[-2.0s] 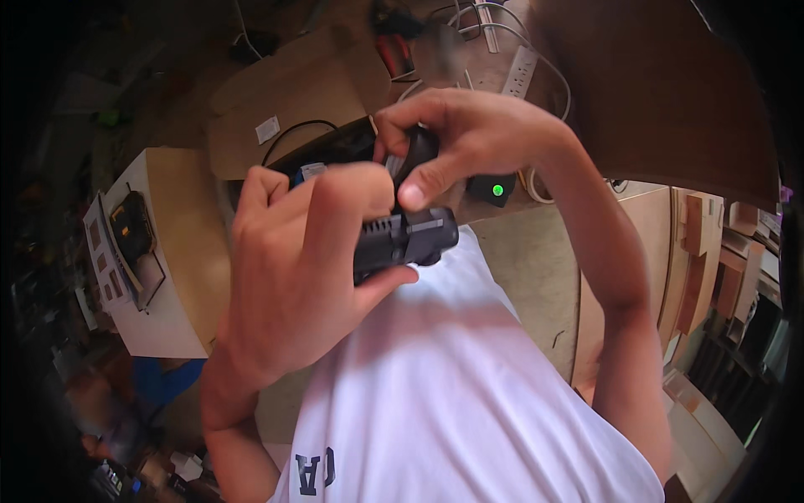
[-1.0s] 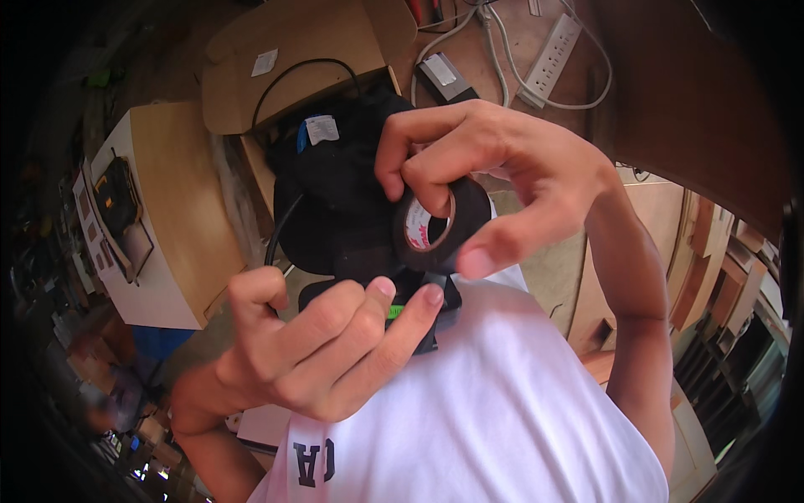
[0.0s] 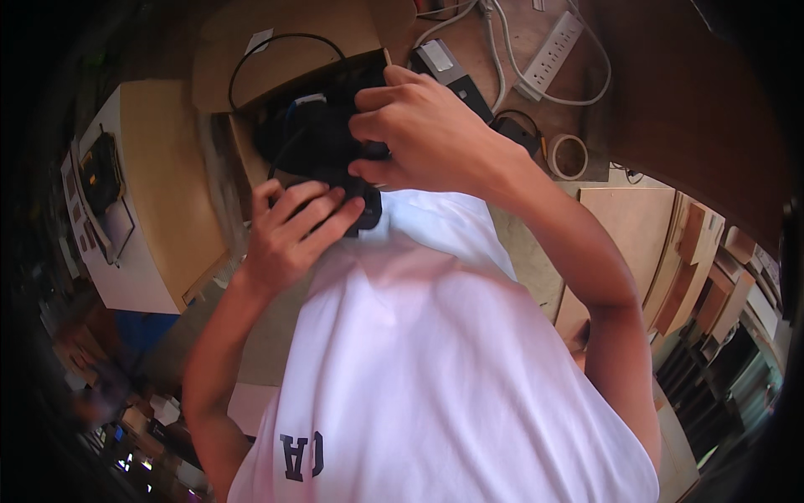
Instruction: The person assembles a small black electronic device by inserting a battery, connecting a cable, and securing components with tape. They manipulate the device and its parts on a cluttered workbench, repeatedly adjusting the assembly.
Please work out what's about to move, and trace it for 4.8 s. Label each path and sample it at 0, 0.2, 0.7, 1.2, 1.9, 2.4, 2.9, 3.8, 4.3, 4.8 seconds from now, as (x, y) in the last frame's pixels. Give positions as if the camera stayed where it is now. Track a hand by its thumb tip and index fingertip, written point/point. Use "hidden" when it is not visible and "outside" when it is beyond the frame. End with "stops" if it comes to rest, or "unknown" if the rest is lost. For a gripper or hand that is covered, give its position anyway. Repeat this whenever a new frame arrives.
small black electronic device: (342, 201) (328, 191) (333, 185) (345, 168) (377, 165) (380, 162) (373, 158) (367, 161) (367, 155) (371, 160)
roll of black electrical tape: (374, 141) (356, 141) hidden hidden hidden hidden hidden hidden (509, 42) (497, 36)
black cap with blue logo: (314, 138) (304, 132) (323, 115) stops
left hand: (335, 223)/(354, 204) (327, 209)/(343, 192) (337, 195)/(333, 172) (350, 165)/(346, 164) (372, 163)/(368, 167) (379, 162)/(375, 160) (384, 159)/(378, 162) (340, 174)/(340, 183) (362, 154)/(368, 151) (365, 153)/(370, 149)
right hand: (363, 171)/(373, 146) (352, 166)/(357, 144) (347, 164)/(352, 146) (353, 161)/(363, 144) (387, 139)/(410, 125) (380, 155)/(410, 127) (394, 140)/(421, 110) (470, 22)/(491, 19) (499, 47)/(502, 33) (369, 176)/(367, 139)

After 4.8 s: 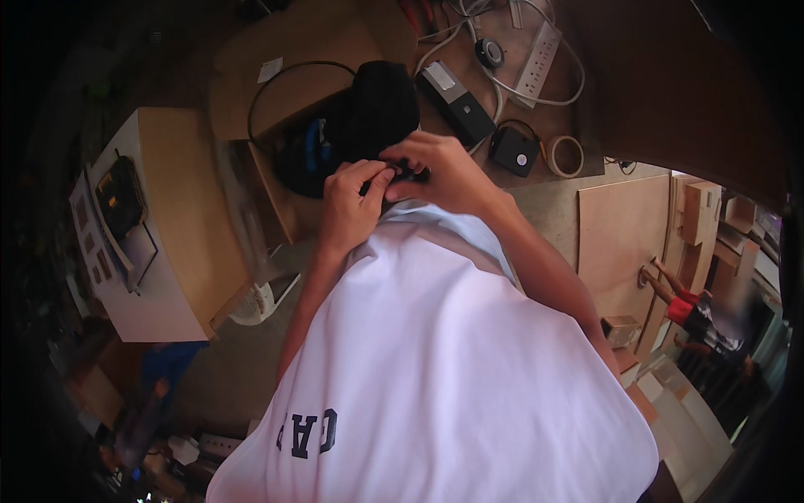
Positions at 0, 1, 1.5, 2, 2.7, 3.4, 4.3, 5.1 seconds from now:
left hand: (386, 169)/(389, 167) (370, 179)/(378, 190) (384, 159)/(395, 158) (388, 160)/(399, 158) (376, 156)/(399, 161) (391, 165)/(395, 164) (380, 163)/(383, 161) (373, 165)/(377, 160)
right hand: (392, 190)/(386, 156) (403, 147)/(404, 141) (394, 166)/(399, 153) (399, 153)/(404, 143) (389, 152)/(391, 141) (395, 152)/(395, 142) (397, 153)/(389, 138) (386, 158)/(408, 135)

